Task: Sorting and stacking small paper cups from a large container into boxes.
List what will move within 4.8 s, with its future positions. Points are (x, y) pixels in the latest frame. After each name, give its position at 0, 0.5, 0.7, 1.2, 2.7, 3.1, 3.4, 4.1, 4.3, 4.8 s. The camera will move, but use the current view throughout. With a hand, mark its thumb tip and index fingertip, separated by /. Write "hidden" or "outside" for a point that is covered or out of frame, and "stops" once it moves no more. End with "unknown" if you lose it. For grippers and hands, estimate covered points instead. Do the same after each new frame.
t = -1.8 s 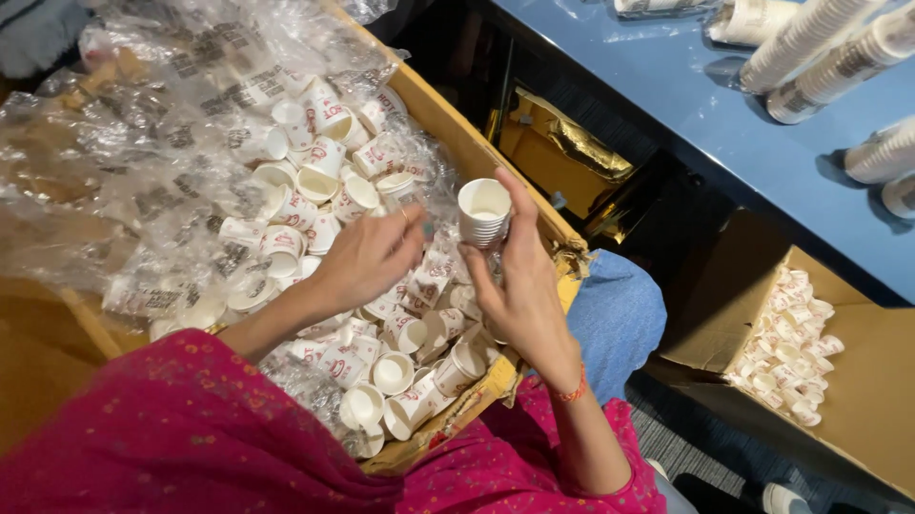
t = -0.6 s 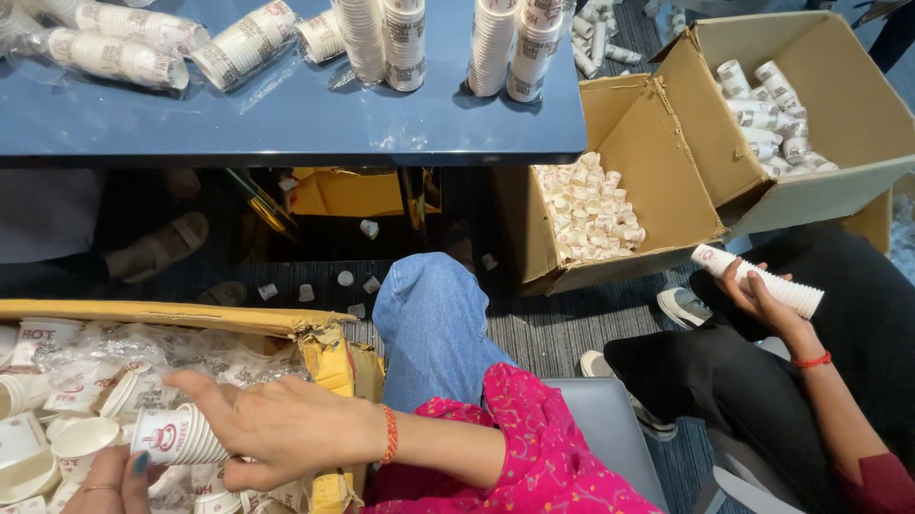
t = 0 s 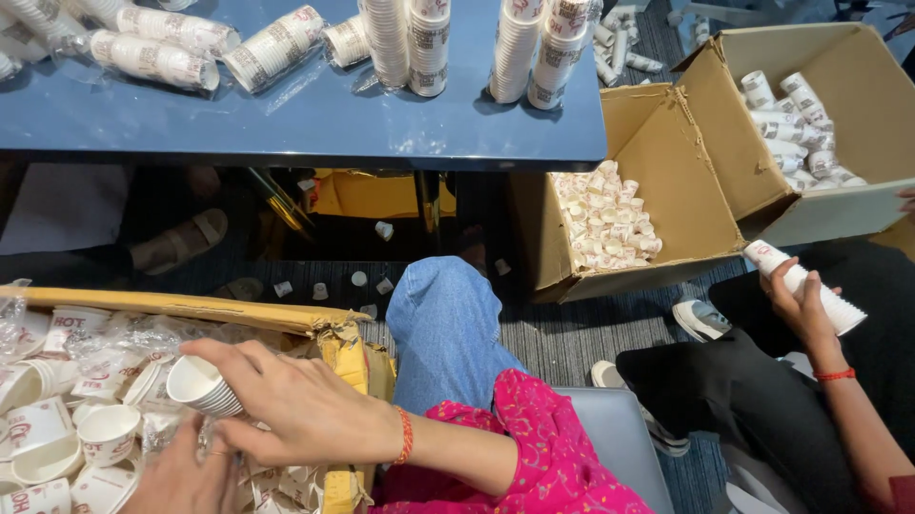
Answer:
stack of white paper cups: (207, 387) (198, 398) (198, 403) (203, 408) (206, 415) (206, 416) (204, 418) (203, 424) (196, 395) (183, 388)
white paper cup with red print: hidden hidden hidden hidden hidden hidden hidden (121, 427) (154, 425) (204, 432)
left hand: (229, 467)/(220, 425) (262, 479)/(268, 426) (267, 481)/(275, 425) (162, 445)/(138, 437) (177, 501)/(180, 431) (239, 489)/(246, 447) (217, 468)/(221, 459) (116, 436)/(88, 423) (104, 438)/(106, 422) (161, 433)/(217, 426)
right hand: (229, 430)/(189, 345) (223, 438)/(178, 349) (227, 443)/(176, 357) (237, 443)/(180, 365) (251, 439)/(185, 376) (251, 440)/(184, 379) (250, 443)/(183, 381) (240, 450)/(179, 383) (194, 445)/(190, 352) (179, 434)/(208, 359)

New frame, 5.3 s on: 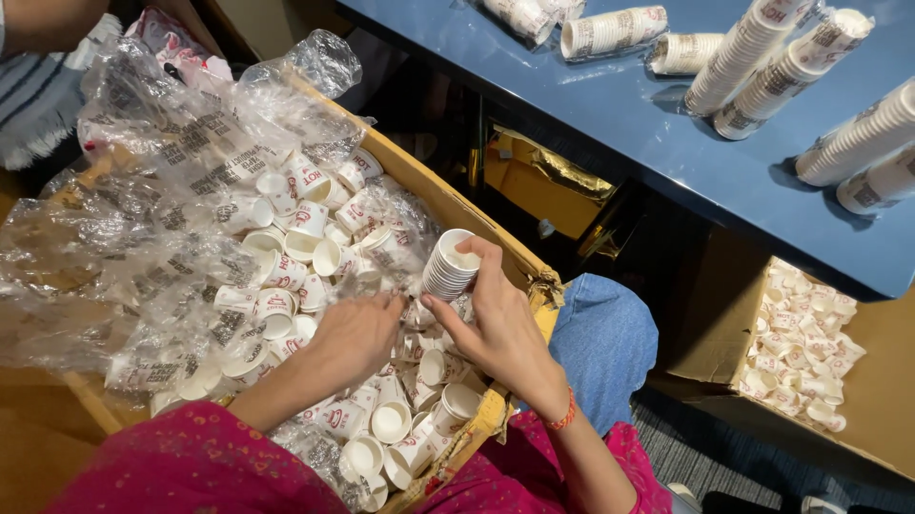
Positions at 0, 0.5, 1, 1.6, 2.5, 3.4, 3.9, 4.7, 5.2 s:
stack of white paper cups: (450, 267) (447, 289) (451, 281) (440, 293) (430, 320) (443, 279) (439, 279) (424, 300) (424, 305)
white paper cup with red print: hidden hidden (392, 273) (395, 259) (406, 298) (369, 264) hidden hidden hidden
left hand: (394, 320)/(391, 309) (370, 360)/(394, 325) (385, 287)/(381, 264) (395, 281)/(392, 271) (427, 321)/(406, 304) (385, 271)/(357, 228) (423, 341)/(408, 252) (430, 345)/(412, 262) (436, 317)/(413, 271)
right hand: (426, 299)/(461, 247) (429, 324)/(454, 261) (431, 318)/(463, 253) (434, 329)/(450, 255) (438, 354)/(428, 253) (432, 321)/(462, 249) (425, 319)/(469, 248) (414, 331)/(453, 273) (405, 352)/(427, 253)

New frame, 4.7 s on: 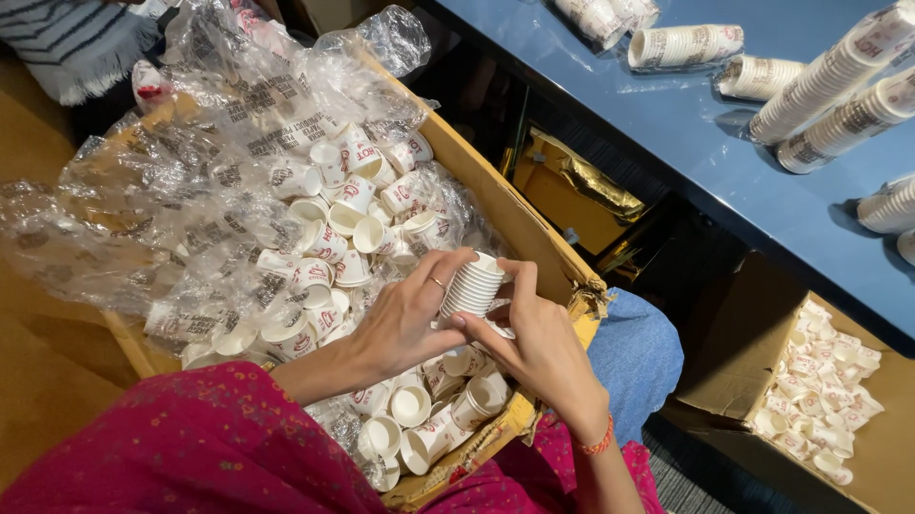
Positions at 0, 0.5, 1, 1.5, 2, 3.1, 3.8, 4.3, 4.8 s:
stack of white paper cups: (472, 288) (471, 293) (485, 284) (480, 289) (482, 286) (482, 279) (461, 296) (452, 307) (475, 269)
white paper cup with red print: hidden hidden hidden hidden hidden (425, 260) (431, 278) hidden hidden
left hand: (469, 334)/(467, 249) (479, 307)/(461, 258) (411, 309)/(421, 287) (376, 288)/(396, 250) (375, 277)/(395, 252) (411, 254)/(414, 239) (429, 274)/(431, 265) (445, 306)/(455, 290) (431, 243)/(441, 245)
right hand: (459, 318)/(504, 266) (449, 336)/(486, 242) (458, 317)/(502, 247) (455, 323)/(497, 255) (457, 318)/(500, 249) (464, 315)/(501, 246) (475, 339)/(471, 259) (487, 343)/(462, 264) (494, 315)/(503, 236)

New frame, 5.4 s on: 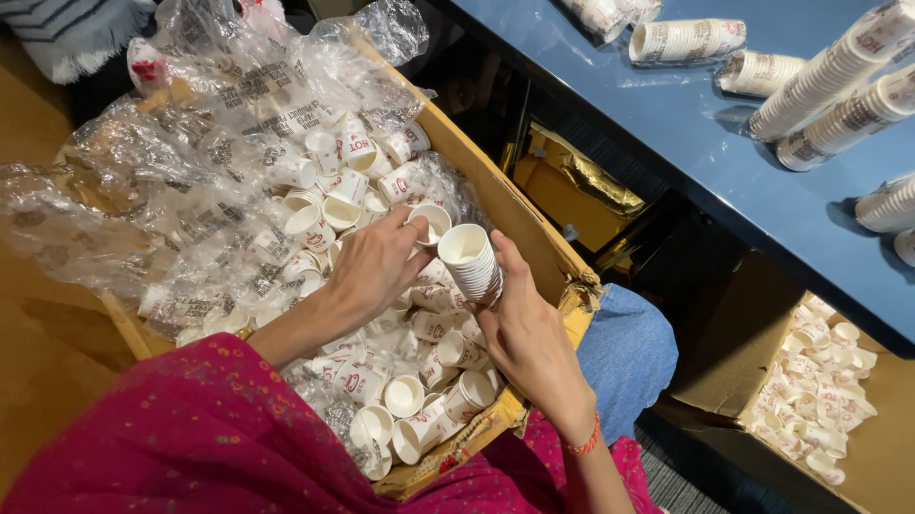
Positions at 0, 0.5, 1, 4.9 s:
stack of white paper cups: (472, 264) (488, 263) (493, 269) (867, 259)
white paper cup with red print: (427, 224) (451, 291) hidden hidden
left hand: (426, 256)/(417, 239) (440, 326)/(449, 252) (454, 325)/(465, 257) (385, 323)/(402, 311)
right hand: (486, 312)/(505, 233) (482, 308)/(542, 227) (465, 311)/(515, 243) (887, 267)/(840, 246)

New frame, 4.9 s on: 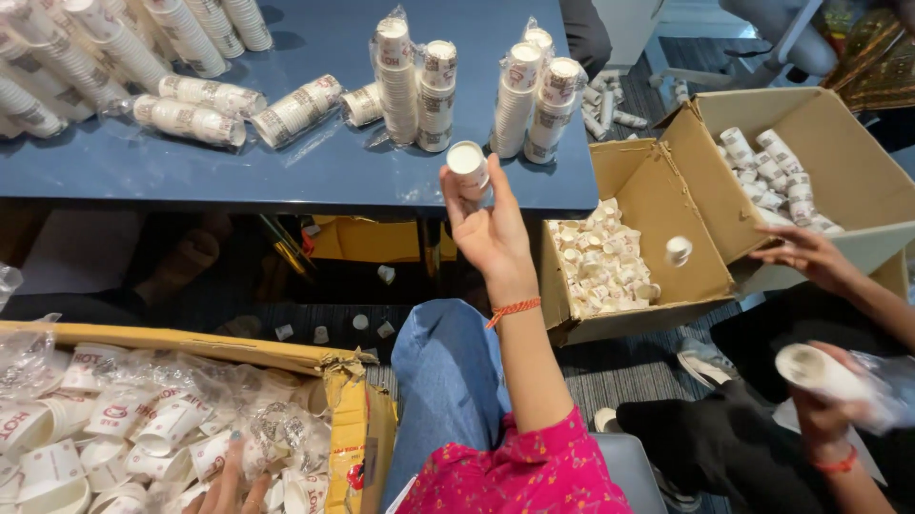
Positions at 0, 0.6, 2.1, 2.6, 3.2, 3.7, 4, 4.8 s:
stack of white paper cups: (469, 171) (503, 143) (438, 165) stops
white paper cup with red logo: hidden hidden hidden hidden (228, 455) (234, 471) (234, 465) (197, 449)
left hand: (254, 498)/(262, 471) (247, 507)/(265, 461) (190, 491)/(179, 445) (222, 465)/(211, 461) (268, 465)/(183, 410) (270, 491)/(179, 424) (126, 458)/(98, 425) (185, 455)/(170, 443)
right hand: (495, 159)/(468, 163) (527, 141)/(454, 174) (219, 444)/(214, 422) (222, 444)/(205, 426) (208, 470)/(183, 452) (222, 512)/(194, 451) (230, 447)/(196, 421) (204, 446)/(177, 421)

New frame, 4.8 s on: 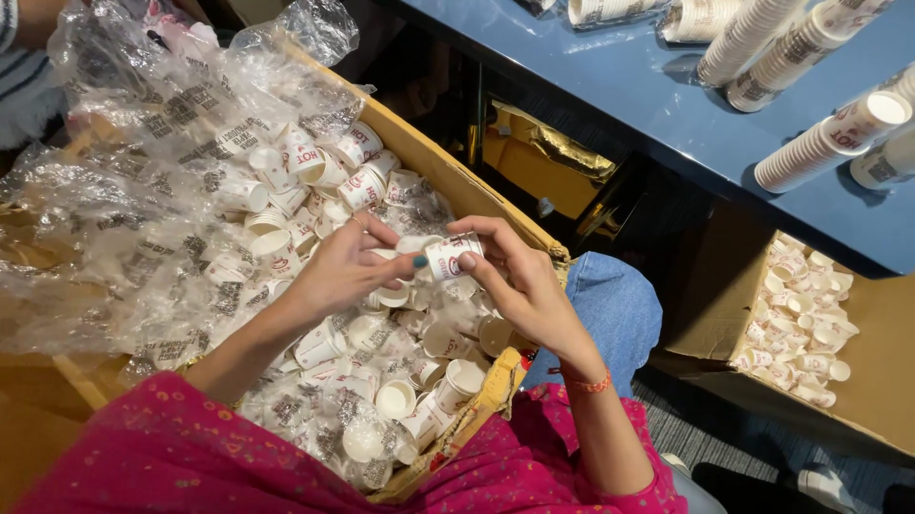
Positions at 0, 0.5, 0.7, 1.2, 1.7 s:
left hand: (410, 256)/(392, 240) (401, 245)/(400, 227) (403, 247)/(406, 223) (347, 252)/(356, 218) (386, 258)/(382, 207)
right hand: (463, 259)/(453, 226) (461, 263)/(449, 235) (464, 261)/(446, 232) (461, 264)/(447, 238) (464, 271)/(451, 247)

